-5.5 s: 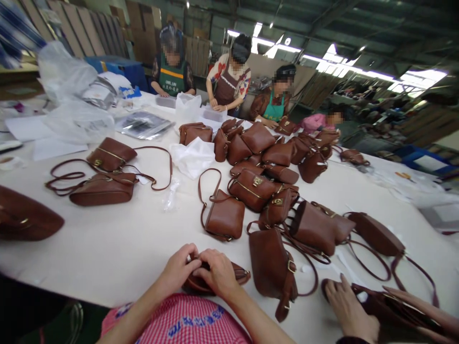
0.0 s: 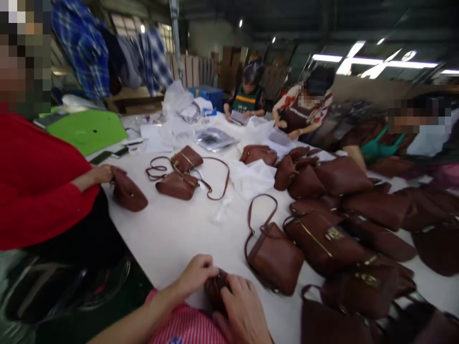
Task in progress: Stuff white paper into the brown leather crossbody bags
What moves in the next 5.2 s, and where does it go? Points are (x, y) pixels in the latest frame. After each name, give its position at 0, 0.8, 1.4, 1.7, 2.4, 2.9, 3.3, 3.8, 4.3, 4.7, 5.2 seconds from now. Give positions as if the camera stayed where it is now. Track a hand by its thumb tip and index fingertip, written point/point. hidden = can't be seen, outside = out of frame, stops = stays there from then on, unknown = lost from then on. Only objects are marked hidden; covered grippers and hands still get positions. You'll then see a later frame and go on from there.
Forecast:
brown leather crossbody bag: (217, 291) hidden hidden (221, 277) (240, 312) (249, 313) (250, 318) (260, 322) (264, 327) (259, 322) (252, 319)

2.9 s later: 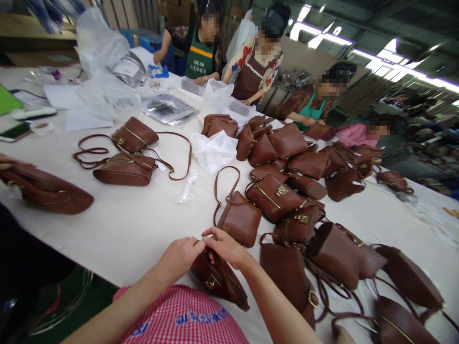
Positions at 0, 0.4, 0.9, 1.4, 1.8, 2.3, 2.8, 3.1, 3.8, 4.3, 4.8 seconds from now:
brown leather crossbody bag: (217, 275) (218, 279) (226, 280) (230, 280) (226, 279) (220, 279) (220, 281) (219, 281) (215, 281) (211, 280) (206, 284)
left hand: (195, 248)/(199, 251) (199, 258)/(203, 261) (207, 272)/(211, 265) (210, 266)/(210, 270) (203, 259)/(205, 264) (190, 265)/(196, 272) (193, 268)/(196, 273) (195, 259)/(199, 265) (191, 260)/(195, 265) (195, 250)/(202, 254) (201, 263)/(207, 267)
right hand: (204, 242)/(202, 238) (240, 290)/(236, 287) (241, 273)/(234, 261) (260, 289)/(253, 280) (249, 300)/(252, 294) (245, 297)/(244, 290) (251, 300)/(242, 290) (250, 305)/(246, 294) (245, 303)/(245, 301) (227, 295)/(225, 287) (214, 275)/(211, 267)

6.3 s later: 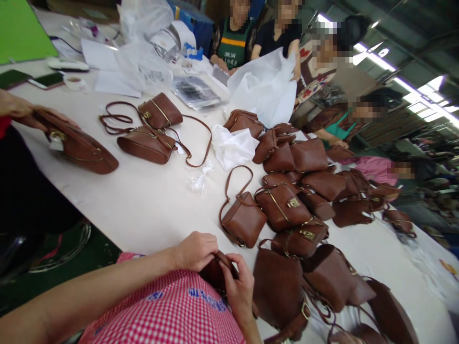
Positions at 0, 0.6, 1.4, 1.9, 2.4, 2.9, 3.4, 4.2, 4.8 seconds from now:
brown leather crossbody bag: (217, 272) (226, 272) (235, 276) (217, 266) (214, 268) (218, 274) (225, 279) (222, 280) (192, 244)
left hand: (213, 256)/(213, 261) (215, 253)/(216, 260) (214, 250)/(219, 250) (203, 251)/(209, 254) (203, 255)/(204, 258) (206, 253)/(207, 259) (209, 252)/(210, 258) (216, 261)/(219, 253) (220, 241)/(214, 235)
right hand: (225, 263)/(225, 259) (233, 285)/(234, 266) (259, 299)/(253, 287) (227, 277)/(226, 279) (223, 266)/(213, 254) (218, 259)/(212, 260) (218, 258)/(211, 261) (217, 249)/(213, 253) (229, 225)/(227, 229)

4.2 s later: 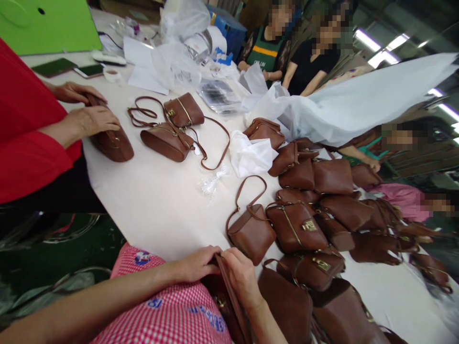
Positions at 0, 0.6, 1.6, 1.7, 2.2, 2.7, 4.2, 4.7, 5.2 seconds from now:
brown leather crossbody bag: (226, 296) (201, 251) (176, 264) (176, 263) (180, 260) (178, 261) (195, 258) (190, 255) (175, 246)
left hand: (221, 273)/(225, 264) (229, 253)/(224, 246) (201, 264)/(220, 258) (201, 262)/(217, 259) (202, 261)/(211, 258) (197, 258)/(199, 253) (171, 230)/(173, 235) (170, 227)/(172, 230) (164, 229)/(169, 233)
right hand: (224, 261)/(219, 264) (243, 239)/(240, 242) (213, 265)/(212, 267) (214, 264)/(211, 265) (213, 258)/(205, 265) (205, 258)/(213, 261) (221, 281)/(222, 271) (206, 273)/(205, 264) (184, 253)/(180, 242)

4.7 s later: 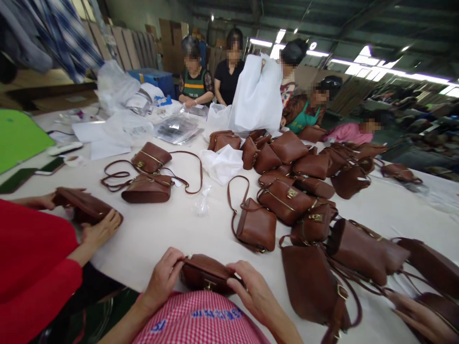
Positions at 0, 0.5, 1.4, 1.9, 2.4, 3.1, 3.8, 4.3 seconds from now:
brown leather crossbody bag: (208, 274) (193, 274) (191, 270) (189, 269) (200, 272) (201, 271) (202, 270) (206, 269)
left hand: (181, 260)/(185, 262) (177, 266)/(184, 267) (183, 255)/(187, 261) (182, 259)/(185, 264) (185, 259)/(186, 262) (191, 263)/(195, 268) (192, 259)/(196, 261) unknown
right hand: (227, 281)/(223, 274) (204, 276)/(196, 268) (200, 270)/(193, 273) (195, 270)/(189, 274) (202, 254)/(194, 247) (208, 268)/(208, 271) stops

